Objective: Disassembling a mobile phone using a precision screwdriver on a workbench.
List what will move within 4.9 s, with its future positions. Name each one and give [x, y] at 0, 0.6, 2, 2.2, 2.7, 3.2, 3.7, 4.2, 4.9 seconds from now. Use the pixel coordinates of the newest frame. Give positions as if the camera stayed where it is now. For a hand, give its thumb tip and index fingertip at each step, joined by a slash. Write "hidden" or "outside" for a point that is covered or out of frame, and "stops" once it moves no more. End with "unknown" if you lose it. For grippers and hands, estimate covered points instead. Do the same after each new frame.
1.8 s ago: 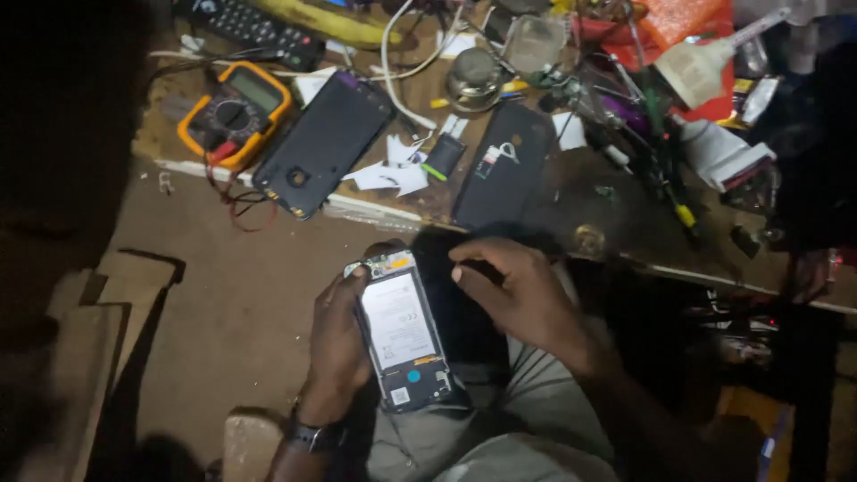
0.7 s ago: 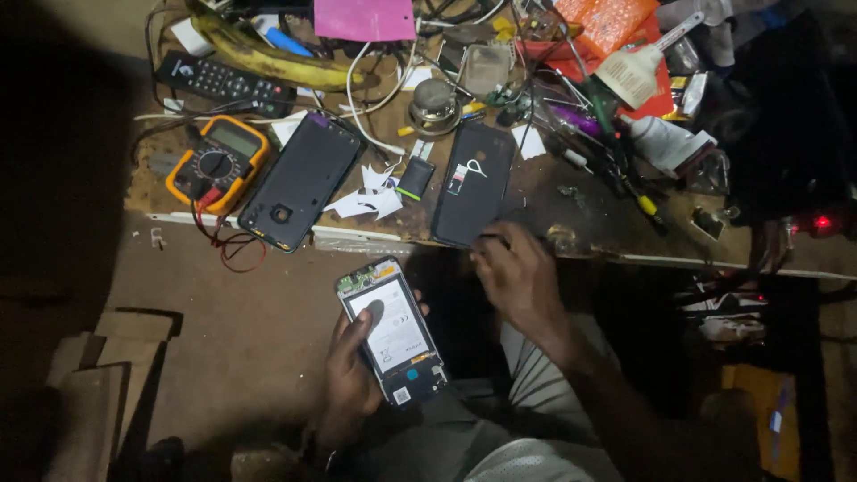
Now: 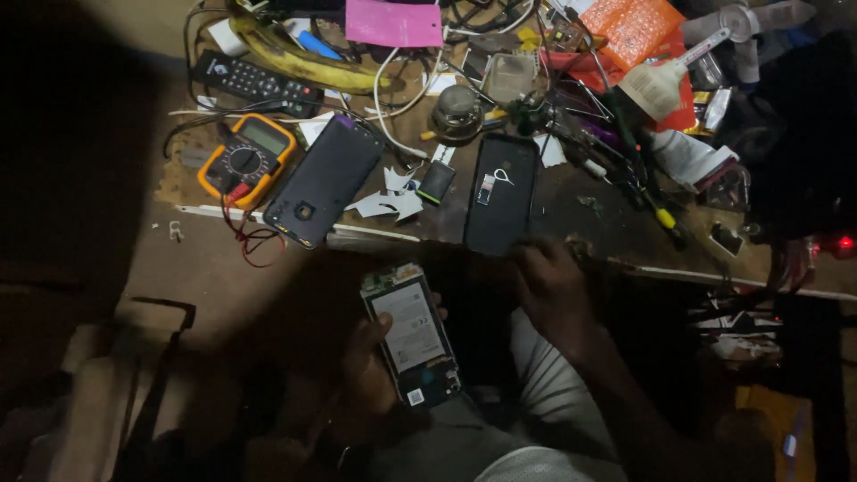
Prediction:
dark phone back housing with camera cutout: [324, 179] [324, 179] [324, 179] [324, 179] [329, 182] [388, 130] [342, 181] [330, 172] [330, 172]
left hand: [385, 318]/[417, 285] [394, 319]/[422, 285] [406, 314]/[432, 285] [400, 313]/[420, 281] [378, 309]/[394, 278] [382, 313]/[402, 280] [389, 310]/[403, 281] [386, 311]/[403, 277] [382, 309]/[403, 275]
right hand: [515, 269]/[513, 251] [517, 301]/[513, 292] [529, 271]/[520, 262] [494, 258]/[487, 248] [369, 199]/[360, 189] [436, 138]/[430, 133] [379, 182]/[367, 178] [486, 204]/[482, 209] [551, 223]/[544, 226]

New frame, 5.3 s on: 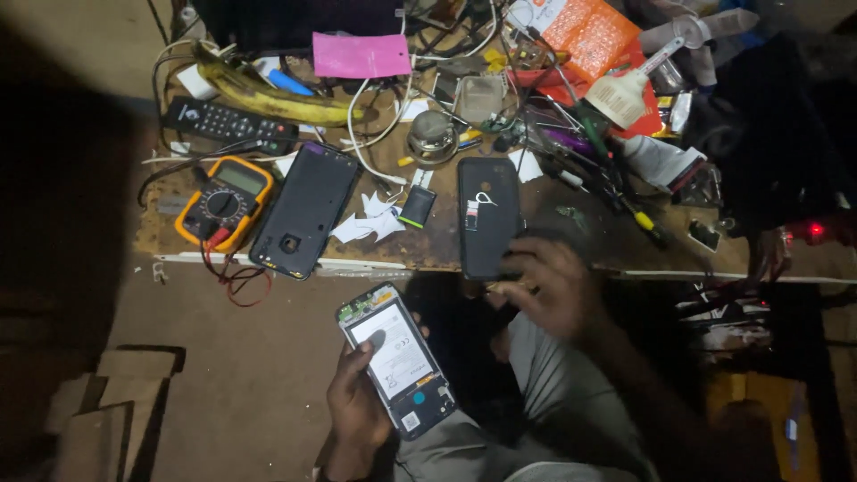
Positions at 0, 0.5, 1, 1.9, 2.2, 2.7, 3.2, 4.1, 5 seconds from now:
opened smartphone with exposed battery: [396, 360] [397, 362] [398, 364] [396, 361] [399, 361] [399, 361] [404, 362] [436, 384] [443, 393]
black phone case: [489, 218] [504, 224] [542, 209] [471, 215] stops
small black plastic board cover: hidden hidden hidden hidden hidden hidden hidden [504, 300] [450, 317]
left hand: [370, 346]/[389, 308] [373, 346]/[391, 306] [373, 348]/[393, 310] [365, 344]/[388, 311] [366, 342]/[392, 313] [364, 345]/[380, 326] [374, 345]/[391, 314] [433, 372]/[439, 333] [441, 374]/[444, 345]
right hand: [504, 288]/[502, 267] [533, 289]/[531, 278] [564, 280]/[562, 277] [479, 283]/[477, 268] [543, 288]/[547, 263] [607, 207]/[623, 190] [619, 209]/[612, 188] [520, 315]/[524, 316] [480, 318]/[468, 313]

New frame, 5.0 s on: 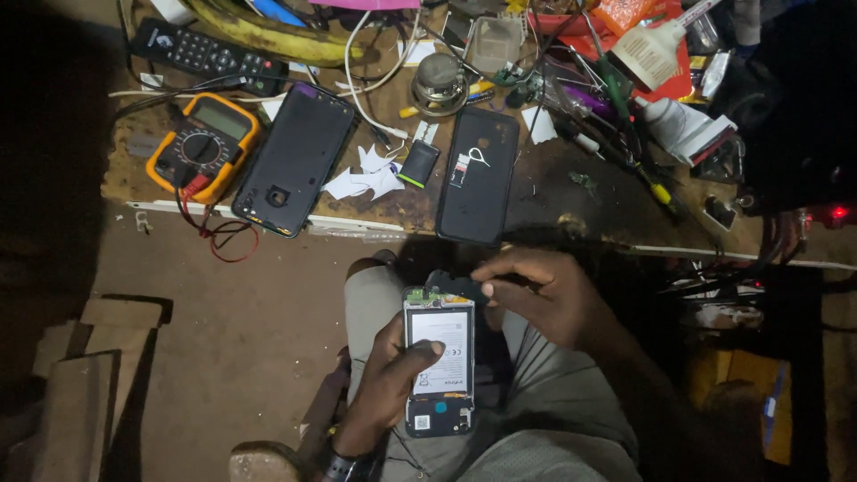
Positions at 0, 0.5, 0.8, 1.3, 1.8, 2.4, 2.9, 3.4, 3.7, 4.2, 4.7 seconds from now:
opened smartphone with exposed battery: [439, 361] [439, 362] [439, 361] [435, 368] [437, 370] [436, 372] [437, 380] [439, 385] [443, 380] [433, 376] [436, 373]
small black plastic board cover: [453, 285] [437, 297] [434, 296] [433, 310] [440, 313] [439, 314] [437, 328] [432, 322] stops
left hand: [438, 343]/[442, 313] [440, 342]/[444, 311] [439, 337]/[447, 310] [410, 318]/[446, 327] [415, 321]/[445, 331] [413, 317]/[441, 341] [426, 323]/[423, 349] [424, 324]/[429, 340] [428, 327]/[426, 343] [424, 326]/[430, 341] [429, 321]/[433, 348]
right hand: [486, 288]/[472, 283] [472, 293]/[453, 291] [473, 293]/[451, 288] [459, 310]/[448, 295] [470, 320]/[464, 297] [467, 315]/[462, 301] [460, 328]/[450, 312] [456, 317]/[443, 314] [479, 324]/[461, 308] [645, 119]/[644, 101] [646, 88]/[631, 108]

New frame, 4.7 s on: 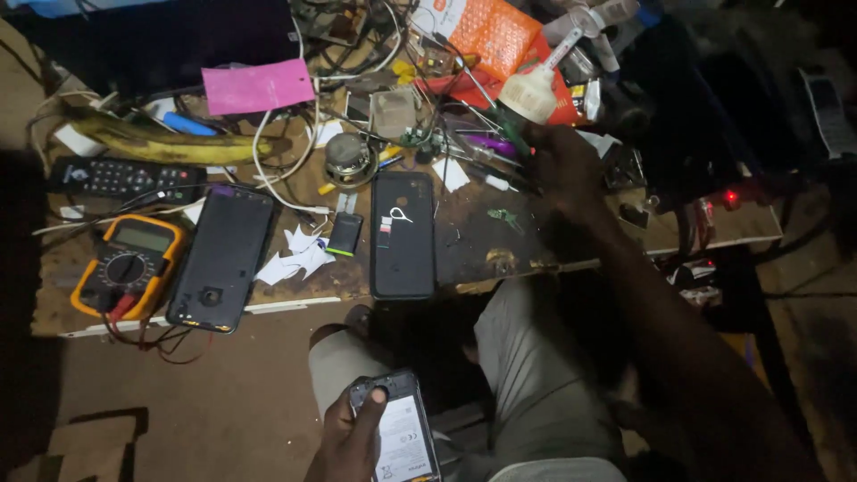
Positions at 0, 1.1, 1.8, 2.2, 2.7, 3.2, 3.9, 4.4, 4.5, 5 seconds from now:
green precision screwdriver: [514, 131] [629, 177] [480, 256] [483, 284] [445, 356] [439, 359] [443, 361] [429, 393] [411, 400] [380, 400]
left hand: [382, 386]/[393, 412] [387, 386]/[388, 413] [382, 388]/[389, 409] [382, 388]/[388, 410] [380, 390]/[395, 394] [382, 391]/[396, 397] [383, 389]/[396, 397] [386, 390]/[393, 408] [386, 389]/[398, 399] [383, 386]/[400, 392]
right hand: [529, 131]/[527, 147] [672, 176]/[663, 188] [478, 261]/[490, 249] [484, 293]/[500, 274] [449, 362]/[458, 342] [439, 368]/[448, 346] [444, 370]/[455, 351] [443, 413]/[432, 389] [422, 418]/[431, 407] [370, 415]/[387, 414]

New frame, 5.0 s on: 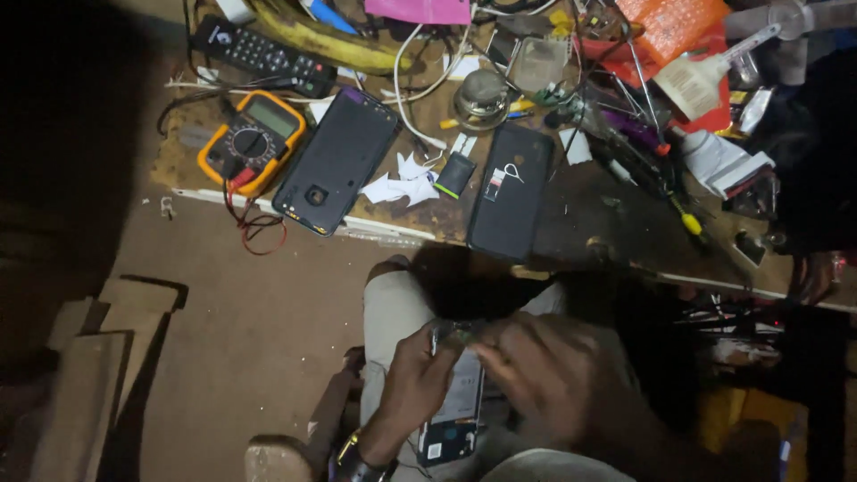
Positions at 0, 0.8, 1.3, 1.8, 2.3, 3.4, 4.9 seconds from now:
small black plastic board cover: [459, 331] [452, 330] [448, 329] [447, 327] [452, 331] [445, 320] [441, 324]
green precision screwdriver: [481, 340] [492, 342] [482, 340] [475, 345] [494, 344] [588, 290] [532, 358]
left hand: [456, 331]/[467, 343] [454, 332]/[453, 352] [446, 330]/[453, 343] [447, 329]/[445, 352] [445, 337]/[454, 349] [443, 322]/[444, 341] [449, 335]/[456, 327]
right hand: [478, 351]/[493, 355] [491, 353]/[479, 337] [470, 347]/[485, 332] [469, 357]/[458, 335] [477, 356]/[488, 331] [571, 291]/[591, 282] [528, 370]/[551, 361]

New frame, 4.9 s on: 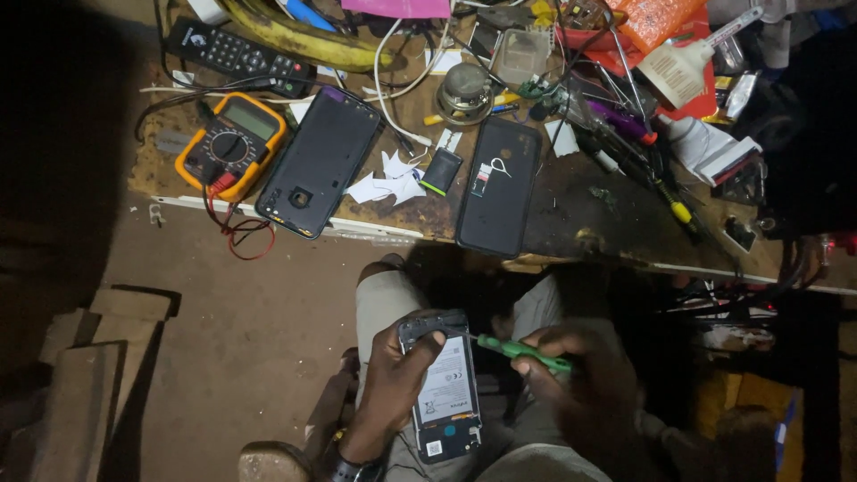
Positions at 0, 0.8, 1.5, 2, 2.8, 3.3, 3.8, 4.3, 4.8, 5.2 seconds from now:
green precision screwdriver: [524, 353] [520, 350] [495, 351] [466, 341] [481, 346] [485, 346] [485, 345] [494, 347] [482, 346] [526, 333]
left hand: [441, 333]/[448, 325] [442, 334]/[452, 321] [444, 328]/[455, 316] [442, 328]/[452, 319] [433, 322]/[436, 338] [435, 320]/[429, 341] [438, 323]/[446, 325] [438, 324]/[441, 334] [441, 327]/[446, 331] [432, 321]/[439, 319]
right hand: [520, 365]/[542, 356] [515, 361]/[540, 350] [511, 378]/[514, 369] [479, 359]/[480, 359] [477, 357]/[472, 340] [480, 359]/[475, 334] [476, 354]/[490, 350] [480, 349]/[487, 345] [470, 352]/[475, 337] [496, 338]/[512, 319]

